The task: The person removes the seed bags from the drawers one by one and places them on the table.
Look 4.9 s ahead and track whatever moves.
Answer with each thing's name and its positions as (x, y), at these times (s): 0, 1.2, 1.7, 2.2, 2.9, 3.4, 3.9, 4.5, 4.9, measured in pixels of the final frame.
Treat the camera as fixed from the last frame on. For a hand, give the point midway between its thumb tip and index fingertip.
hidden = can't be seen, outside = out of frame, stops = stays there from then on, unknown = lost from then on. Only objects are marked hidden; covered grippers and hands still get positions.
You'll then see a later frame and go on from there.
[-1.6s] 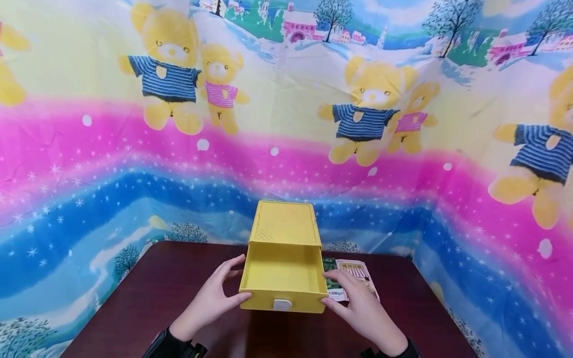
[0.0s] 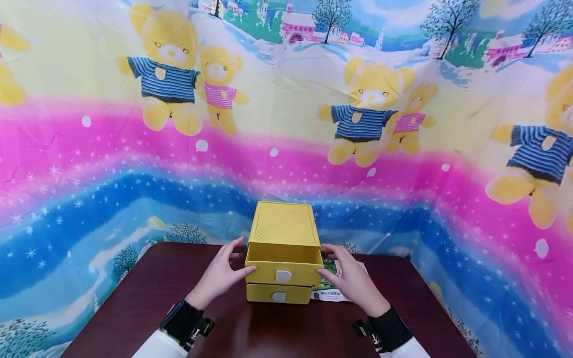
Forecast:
yellow plastic drawer with white handle: (284, 270) (284, 254) stops
yellow plastic drawer with white handle: hidden (280, 274) (280, 274) (280, 274) (277, 276) (279, 282) (279, 289) (279, 293) (280, 299)
left hand: (249, 252) (248, 239) (253, 239) stops
right hand: (320, 259) (317, 246) (315, 247) (283, 282) (280, 284) (279, 294) (279, 305) (279, 313) (279, 323)

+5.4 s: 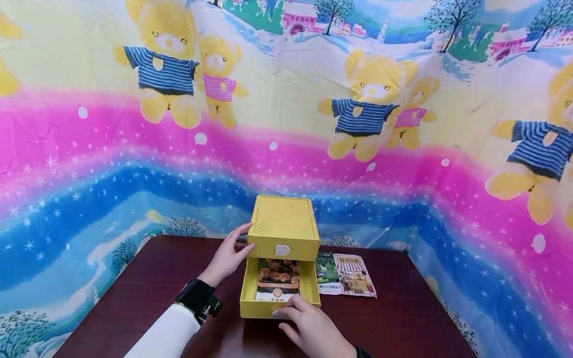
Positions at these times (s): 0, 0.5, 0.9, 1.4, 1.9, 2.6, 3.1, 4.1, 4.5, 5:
orange marigold seed packet: (278, 279) (278, 279) (278, 279) (278, 279) (278, 279) (278, 279) (270, 301) (281, 294) (285, 290) (299, 282)
right hand: (278, 323) (277, 330) (278, 333) (278, 335) (289, 309) (294, 300) (286, 307) (287, 304) (292, 295) (306, 274)

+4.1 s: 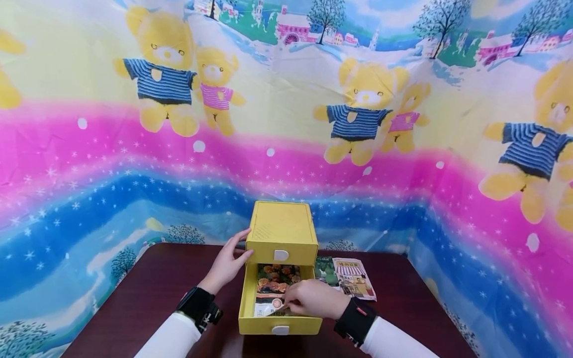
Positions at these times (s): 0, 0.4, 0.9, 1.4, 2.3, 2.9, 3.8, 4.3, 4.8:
orange marigold seed packet: (276, 288) (277, 285) (289, 275) (313, 265) (367, 251) (386, 266) (386, 279) stops
right hand: (286, 308) (291, 299) (304, 277) (335, 262) (387, 251) (403, 267) (405, 295) (404, 300) (402, 299)

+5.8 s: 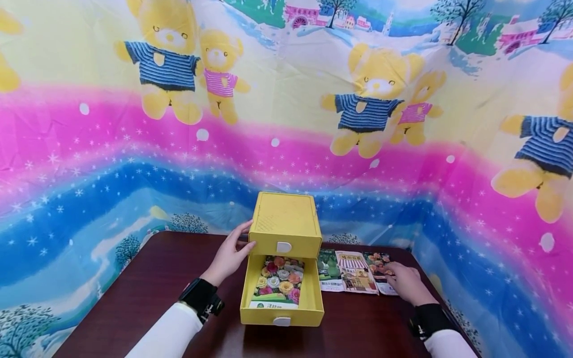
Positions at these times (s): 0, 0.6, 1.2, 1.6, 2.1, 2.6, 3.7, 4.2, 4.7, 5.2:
seed packet with multicolored flowers: (278, 282) (278, 282) (278, 282) (272, 282) (273, 281) (278, 281) (289, 257) (331, 241) (363, 252) (347, 285)
right hand: (384, 275) (335, 263) (288, 298) (280, 303) (279, 302) (282, 298) (298, 263) (348, 248) (376, 258) (360, 289)

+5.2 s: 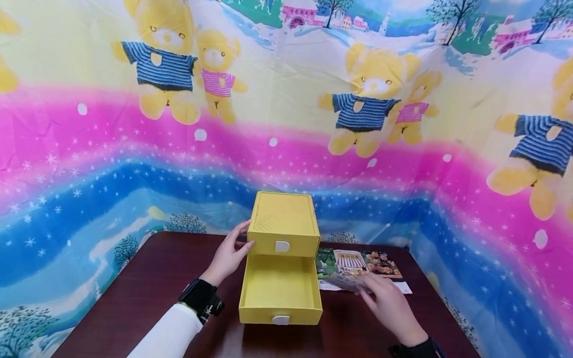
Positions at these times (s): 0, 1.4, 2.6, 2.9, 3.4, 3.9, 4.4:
seed packet with multicolored flowers: (345, 283) (332, 318) (330, 323) stops
left hand: (252, 232) (252, 233) (252, 234) (250, 240) (250, 260) (248, 278) (246, 291)
right hand: (358, 286) (341, 345) (335, 338) (335, 312) (326, 293) (318, 302) (318, 301)

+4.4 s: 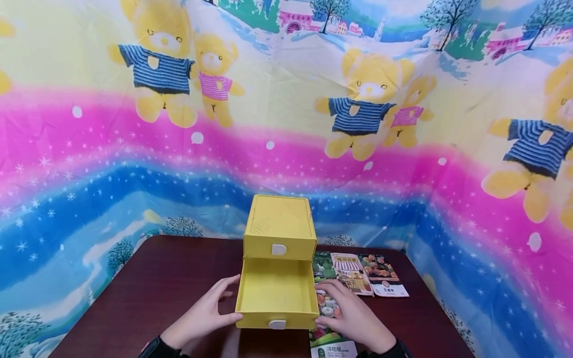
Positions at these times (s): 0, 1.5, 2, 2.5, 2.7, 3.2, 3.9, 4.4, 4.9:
yellow plastic drawer with white handle: (278, 297) (278, 285) (277, 279) (278, 273) (278, 272) stops
left hand: (242, 295) (241, 271) (245, 263) (246, 259) (246, 257) (246, 255) (245, 260) stops
right hand: (314, 304) (313, 278) (313, 268) (312, 261) (311, 259) (311, 257) (302, 274) (276, 297) (273, 299)

